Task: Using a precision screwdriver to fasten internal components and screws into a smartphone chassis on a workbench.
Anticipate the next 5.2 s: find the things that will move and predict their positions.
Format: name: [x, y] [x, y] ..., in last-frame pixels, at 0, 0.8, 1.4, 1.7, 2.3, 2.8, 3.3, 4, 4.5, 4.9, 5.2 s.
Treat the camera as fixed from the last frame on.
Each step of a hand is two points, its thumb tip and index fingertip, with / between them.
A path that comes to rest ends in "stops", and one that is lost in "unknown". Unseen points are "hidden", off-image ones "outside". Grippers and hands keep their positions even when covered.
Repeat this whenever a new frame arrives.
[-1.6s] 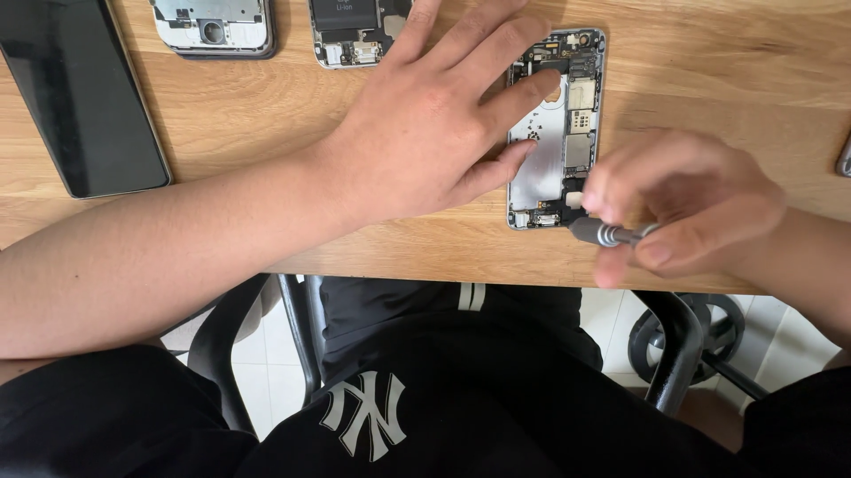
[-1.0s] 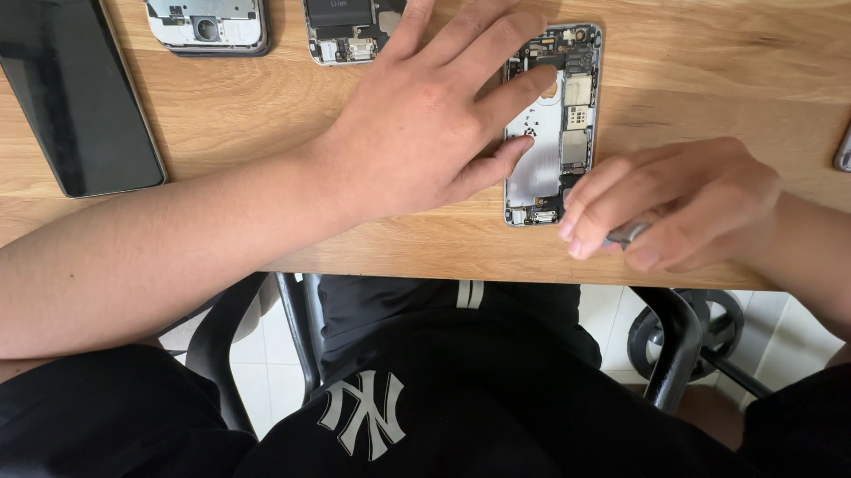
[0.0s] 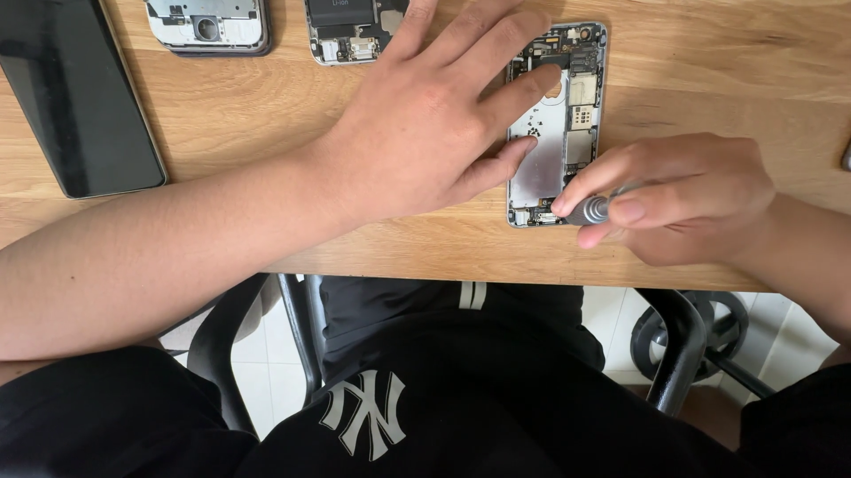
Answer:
gray precision screwdriver: [597, 208] [573, 238] [600, 240] [584, 221] [579, 226] [593, 208] [580, 222] [579, 230] [572, 228] [574, 250] [568, 246]
right hand: [574, 230]/[612, 214] [554, 270]/[562, 216] [580, 256]/[608, 263] [572, 265]/[610, 233] [589, 279]/[601, 245] [583, 257]/[628, 201] [603, 237]/[557, 213] [607, 246]/[556, 220] [603, 249]/[547, 216] [617, 287]/[585, 233] [594, 285]/[583, 283]

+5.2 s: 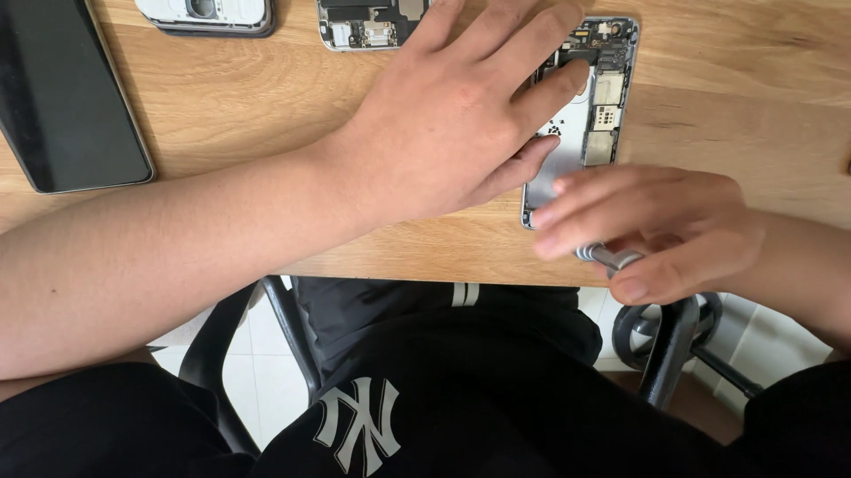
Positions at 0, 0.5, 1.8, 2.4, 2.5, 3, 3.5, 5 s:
gray precision screwdriver: [592, 251] [592, 245] [593, 224] [589, 217] [589, 210] [632, 166] [730, 78] [607, 239]
left hand: [549, 141]/[575, 69] [555, 147]/[574, 67] [558, 141]/[577, 64] [561, 141]/[577, 64] [566, 141]/[577, 66] [560, 143]/[578, 70] [601, 157]/[596, 143] [562, 155]/[575, 105]
right hand: [618, 292]/[608, 290] [583, 261]/[627, 278] [581, 251]/[619, 237] [579, 269]/[618, 227] [602, 211]/[623, 217] [601, 189]/[721, 99] [661, 107]/outside [589, 290]/[648, 270]

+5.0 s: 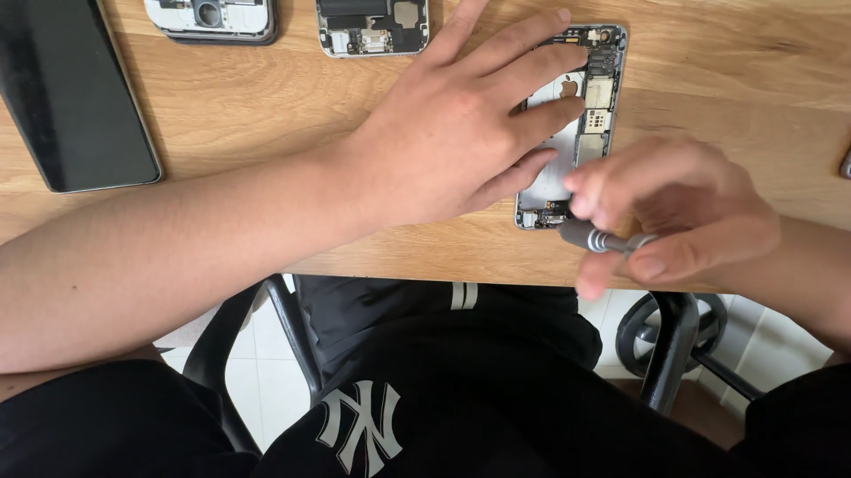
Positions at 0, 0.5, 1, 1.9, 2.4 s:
right hand: [582, 290]/[635, 269] [609, 267]/[630, 264] [602, 267]/[617, 264] [593, 280]/[625, 260] [627, 248]/[588, 208]

